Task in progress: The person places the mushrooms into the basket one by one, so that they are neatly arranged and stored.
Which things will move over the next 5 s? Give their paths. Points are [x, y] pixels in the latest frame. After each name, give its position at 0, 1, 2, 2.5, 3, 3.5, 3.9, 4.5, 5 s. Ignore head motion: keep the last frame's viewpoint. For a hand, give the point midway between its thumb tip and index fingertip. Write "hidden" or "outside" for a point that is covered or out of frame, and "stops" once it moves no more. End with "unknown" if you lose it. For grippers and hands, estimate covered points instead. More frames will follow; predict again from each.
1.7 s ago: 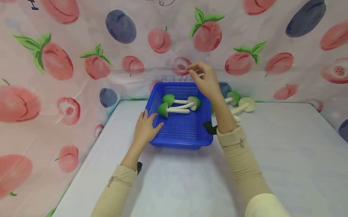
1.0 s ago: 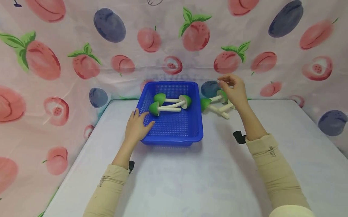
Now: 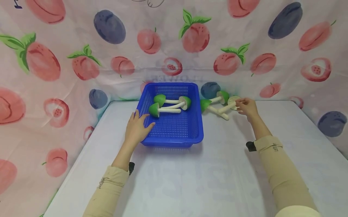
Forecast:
green-capped toy mushroom: [230, 106] [230, 106] [235, 105] [238, 104] [237, 100] [231, 93] [225, 88] [205, 79] [189, 75]
right hand: [236, 103] [229, 107] unknown

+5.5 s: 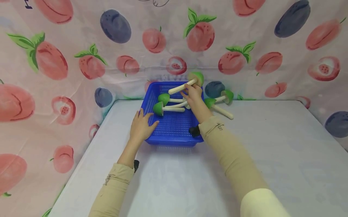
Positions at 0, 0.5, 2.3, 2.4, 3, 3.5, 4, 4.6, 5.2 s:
green-capped toy mushroom: [189, 84] [186, 92] [180, 112] [180, 110] [181, 105] [180, 109] [181, 110] stops
right hand: [187, 83] [187, 91] [184, 110] [184, 114] [188, 104] [185, 112] [185, 108] [196, 97] [218, 101]

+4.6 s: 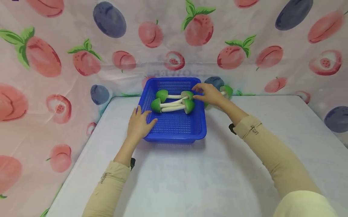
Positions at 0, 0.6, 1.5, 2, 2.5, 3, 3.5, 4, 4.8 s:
green-capped toy mushroom: [212, 102] [212, 102] [212, 104] [213, 99] [216, 95] [211, 88] [202, 85] [183, 83] [163, 88]
right hand: [195, 94] [217, 97] [216, 104] [215, 99] [218, 94] [213, 88] [203, 84] [186, 83] [165, 89]

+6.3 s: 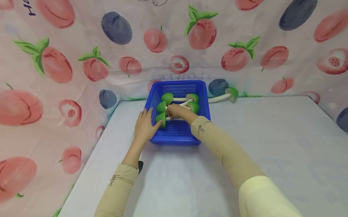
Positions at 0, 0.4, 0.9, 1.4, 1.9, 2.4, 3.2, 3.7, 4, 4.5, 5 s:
right hand: [170, 119] [171, 116] [173, 112] [174, 108] [178, 104] [189, 98] [218, 89] [230, 93] [232, 93] [234, 94] [234, 98]

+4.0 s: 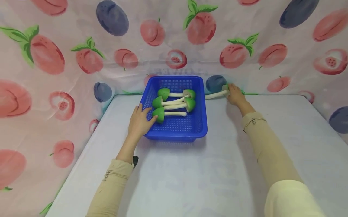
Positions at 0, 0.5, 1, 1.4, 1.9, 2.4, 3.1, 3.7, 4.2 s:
green-capped toy mushroom: [222, 93] [224, 95] [224, 99] [223, 103] [222, 103] [223, 104] [231, 94] [225, 89] [210, 94]
right hand: [230, 90] [231, 91] [231, 96] [229, 95] [225, 100] [227, 100] [234, 91] [229, 85] [215, 90]

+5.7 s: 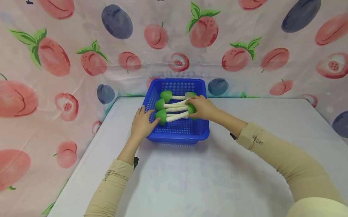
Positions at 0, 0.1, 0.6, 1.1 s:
green-capped toy mushroom: [185, 114] [184, 116] [183, 119] [183, 121]
right hand: [187, 111] [187, 113] [186, 117] [186, 119]

